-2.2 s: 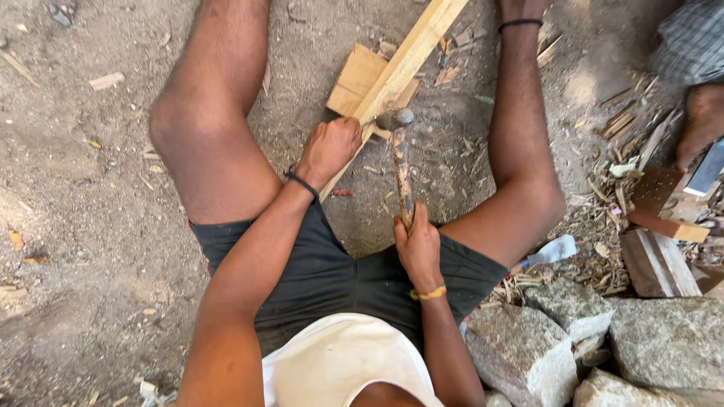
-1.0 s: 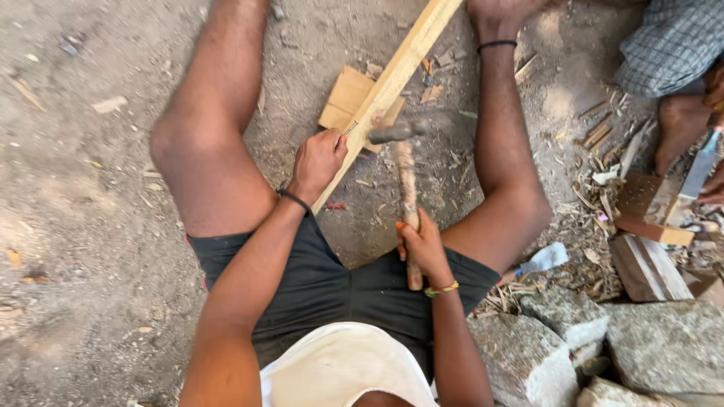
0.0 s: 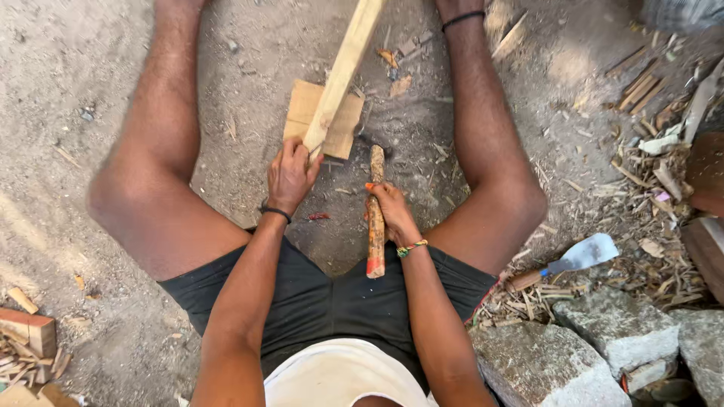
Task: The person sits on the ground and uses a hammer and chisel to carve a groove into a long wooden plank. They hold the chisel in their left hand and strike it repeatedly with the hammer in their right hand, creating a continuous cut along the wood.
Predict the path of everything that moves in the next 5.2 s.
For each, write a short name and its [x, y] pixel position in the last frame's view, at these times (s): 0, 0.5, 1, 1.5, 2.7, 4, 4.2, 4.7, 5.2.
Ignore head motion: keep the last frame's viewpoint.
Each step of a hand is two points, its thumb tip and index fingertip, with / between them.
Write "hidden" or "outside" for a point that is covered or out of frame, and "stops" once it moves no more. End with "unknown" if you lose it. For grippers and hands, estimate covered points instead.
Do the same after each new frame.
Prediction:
wooden-handled hammer: [377, 198] [374, 207] [385, 202] [390, 229] [394, 242] [401, 210] [397, 209] [401, 217] [396, 197]
long wooden plank: [331, 102] [326, 107] [331, 115] [332, 127] [349, 105] [323, 123] [326, 127] [344, 119] [339, 126]
thin nail-like metal chisel: [313, 150] [322, 131] [316, 116] [299, 106] [342, 125] [323, 121] [316, 120] [327, 125] [338, 127]
left hand: [321, 157]/[304, 159] [330, 137]/[316, 139] [318, 123]/[312, 126] [301, 114]/[306, 118] [337, 136]/[332, 142] [317, 127]/[317, 127] [310, 127]/[311, 124] [321, 126]/[320, 128] [333, 132]/[328, 139]
right hand: [370, 187]/[369, 191] [369, 197]/[369, 192] [372, 189]/[380, 191] [380, 225]/[382, 222] [383, 240]/[388, 226] [394, 210]/[395, 196] [391, 211]/[394, 193] [391, 218]/[398, 202] [386, 212]/[394, 195]

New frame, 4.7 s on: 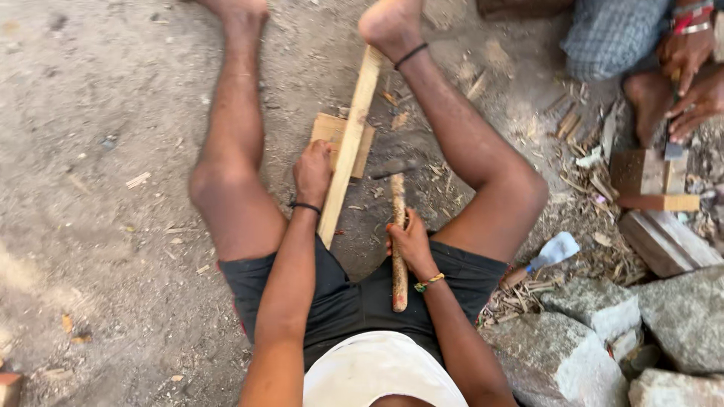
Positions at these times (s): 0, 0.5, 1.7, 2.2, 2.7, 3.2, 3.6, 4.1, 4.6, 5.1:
wooden-handled hammer: [398, 226] [401, 195] [382, 178] [377, 174] [403, 165] [407, 173] [373, 181] [383, 173] [398, 168] [385, 181]
left hand: [328, 146]/[326, 149] [337, 153]/[331, 161] [338, 152]/[331, 158] [342, 158]/[334, 163] [342, 156]/[334, 160] stops
right hand: [390, 227]/[394, 214] [393, 208]/[398, 194] [377, 194]/[386, 175] [379, 198]/[391, 173] [395, 189]/[410, 167] [398, 194]/[414, 174] [372, 197]/[383, 175] [382, 196]/[393, 172] [387, 195]/[400, 171] [379, 197]/[390, 177]

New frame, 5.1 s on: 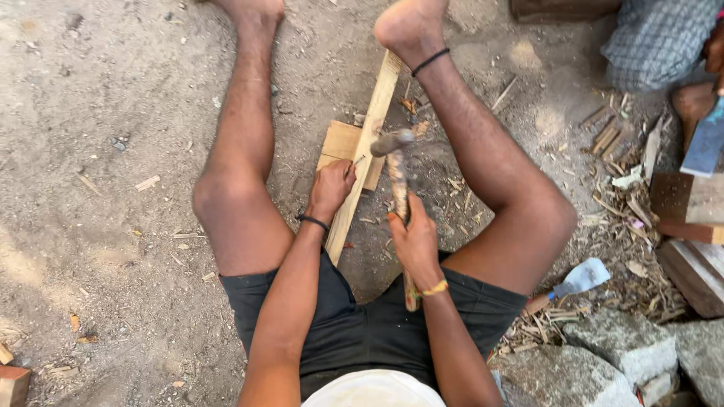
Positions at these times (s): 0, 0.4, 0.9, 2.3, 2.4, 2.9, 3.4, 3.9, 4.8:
wooden-handled hammer: [399, 198] [404, 185] [427, 186] [414, 195] [408, 190] [432, 187] [401, 191] [405, 187] [422, 209]
right hand: [393, 214]/[405, 193] [397, 209]/[412, 184] [413, 215]/[431, 189] [408, 219]/[422, 194] [404, 216]/[416, 191] [419, 209]/[429, 191] [397, 205]/[407, 184] [402, 209]/[417, 184] [413, 224]/[420, 211]

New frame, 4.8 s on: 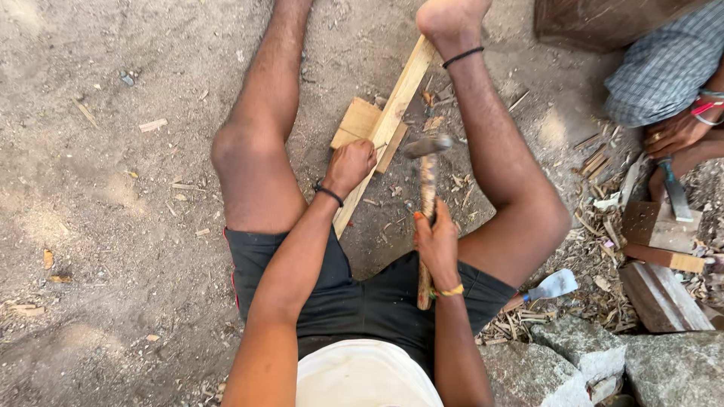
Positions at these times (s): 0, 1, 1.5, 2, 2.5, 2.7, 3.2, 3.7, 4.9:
wooden-handled hammer: [428, 201] [461, 165] [432, 192] [404, 188] [462, 172] [399, 194] [454, 168] [422, 188] [394, 188]
right hand: [417, 214]/[424, 203] [438, 193]/[450, 173] [419, 202]/[422, 202] [397, 198]/[409, 182] [439, 202]/[449, 189] [391, 203]/[404, 184] [433, 194]/[440, 186] [410, 205]/[410, 197] [388, 197]/[399, 176]

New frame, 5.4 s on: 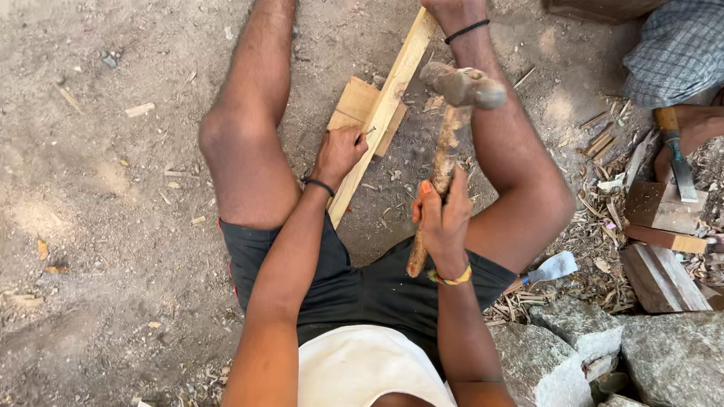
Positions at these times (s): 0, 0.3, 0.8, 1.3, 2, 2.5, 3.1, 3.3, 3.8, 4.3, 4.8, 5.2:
wooden-handled hammer: [446, 156] [403, 176] [399, 175] [444, 168] [468, 166] [447, 176] [421, 175] [451, 162] [415, 185] [406, 189] [448, 169] [425, 185]
thin nail-like metal chisel: [366, 132] [369, 130] [371, 134] [373, 137] [375, 134] [376, 132] [372, 136] [374, 134] [374, 138] [375, 141] [373, 145] [372, 147]
left hand: [362, 136]/[358, 135] [365, 137]/[360, 137] [364, 144]/[360, 144] [368, 144]/[362, 143] [369, 141]/[364, 142] [371, 142]/[367, 141] [369, 147]/[364, 147] [368, 145]/[364, 147] [370, 149]/[365, 150] [371, 150]/[366, 150] [372, 157]/[366, 156] [370, 157]/[363, 157]
right hand: [428, 186]/[437, 170] [394, 184]/[397, 184] [391, 185]/[402, 173] [425, 194]/[429, 193] [446, 191]/[450, 175] [433, 190]/[434, 190] [412, 187]/[411, 186] [436, 187]/[439, 179] [409, 198]/[409, 193] [398, 196]/[403, 194] [436, 196]/[435, 191] [416, 198]/[416, 199]

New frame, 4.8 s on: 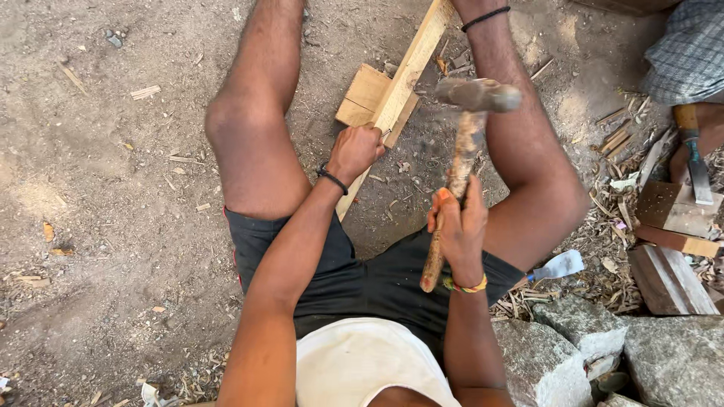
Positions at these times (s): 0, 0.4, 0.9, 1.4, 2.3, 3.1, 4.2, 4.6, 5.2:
wooden-handled hammer: [460, 164] [435, 180] [417, 183] [448, 162] [412, 186] [424, 186] [415, 166] [442, 169] [421, 182]
right hand: [447, 192]/[446, 186] [426, 193]/[425, 194] [411, 189]/[413, 180] [433, 188]/[437, 185] [406, 189]/[405, 187] [419, 194]/[419, 201] [409, 187]/[415, 177] [432, 191]/[431, 190] [416, 193]/[415, 183]

